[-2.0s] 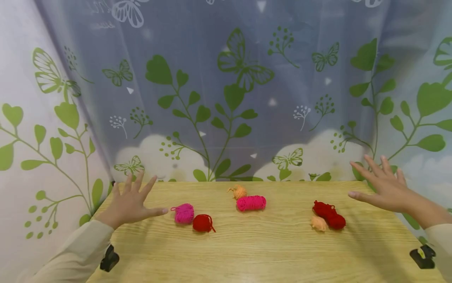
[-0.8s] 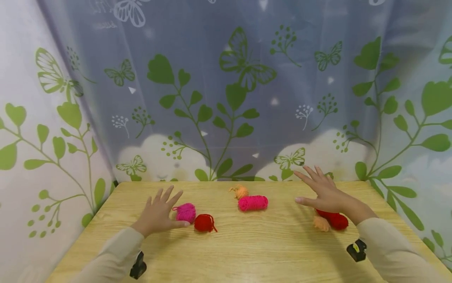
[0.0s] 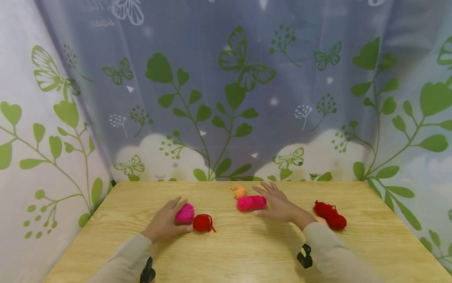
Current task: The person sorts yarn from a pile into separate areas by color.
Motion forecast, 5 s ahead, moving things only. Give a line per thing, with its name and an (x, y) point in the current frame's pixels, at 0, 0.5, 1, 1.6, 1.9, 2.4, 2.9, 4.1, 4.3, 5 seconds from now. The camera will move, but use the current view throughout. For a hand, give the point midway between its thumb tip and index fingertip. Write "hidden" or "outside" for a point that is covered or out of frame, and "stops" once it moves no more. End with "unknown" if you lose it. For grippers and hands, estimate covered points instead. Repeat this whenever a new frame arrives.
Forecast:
magenta yarn ball: (185, 214) (185, 213) (185, 213) (184, 213) (184, 213) (185, 214) (185, 214) (185, 214) (185, 214) (188, 197)
hot pink yarn skein: (251, 204) (250, 204) (249, 205) (250, 204) (251, 205) (255, 219) (263, 237) (268, 262) stops
left hand: (192, 210) (191, 208) (191, 210) (190, 210) (190, 210) (191, 210) (191, 211) (192, 211) (191, 210) (195, 194)
right hand: (252, 196) (245, 200) (248, 200) (248, 199) (250, 200) (254, 212) (261, 230) (264, 254) stops

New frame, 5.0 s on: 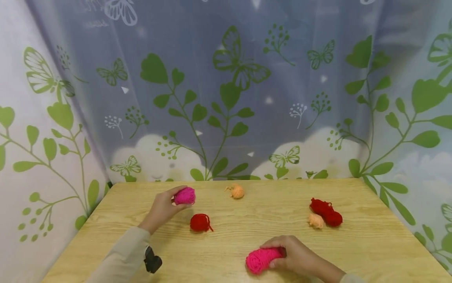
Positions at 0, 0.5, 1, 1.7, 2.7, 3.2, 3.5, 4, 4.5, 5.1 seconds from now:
magenta yarn ball: (185, 197) (212, 207) (237, 223) (250, 240) stops
left hand: (191, 194) (216, 203) (241, 220) (251, 228) (249, 226) (222, 212) (209, 212) (203, 216) stops
right hand: (261, 251) (262, 251) (261, 250) (261, 250) (261, 250) (261, 250) (261, 250) (261, 250) (261, 250) (265, 239)

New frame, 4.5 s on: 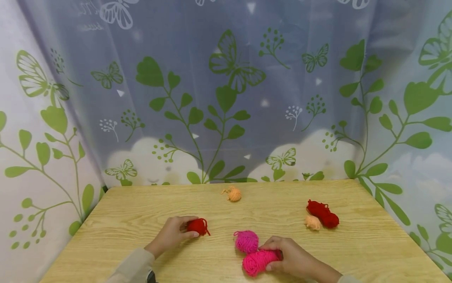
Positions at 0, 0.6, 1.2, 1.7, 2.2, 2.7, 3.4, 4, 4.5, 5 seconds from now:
long dark red yarn skein: (323, 214) (323, 214) (323, 214) (322, 212) (323, 213) (323, 213) (305, 199) (255, 199) (228, 204) (215, 211)
right hand: (259, 253) (262, 242) (288, 212) (312, 205) (321, 210) (322, 212) (305, 198) (257, 197) (232, 203) (217, 208)

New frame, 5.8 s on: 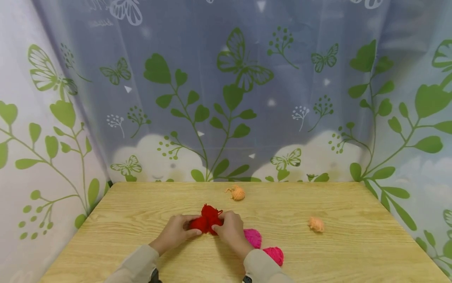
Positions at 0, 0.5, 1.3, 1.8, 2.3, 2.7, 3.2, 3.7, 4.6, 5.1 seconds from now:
right hand: (216, 218) (216, 217) (221, 209) (244, 198) (281, 195) (303, 201) (310, 215) (309, 217) stops

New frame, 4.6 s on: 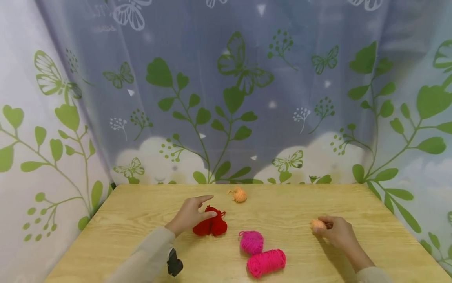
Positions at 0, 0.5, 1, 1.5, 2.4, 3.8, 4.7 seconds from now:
small peach yarn ball: (319, 226) (318, 225) (318, 225) (318, 224) (317, 224) (266, 195) (252, 201)
left hand: (216, 202) (233, 192) (242, 192) stops
right hand: (311, 220) (311, 220) (311, 219) (312, 220) (312, 220) (264, 191) (251, 197)

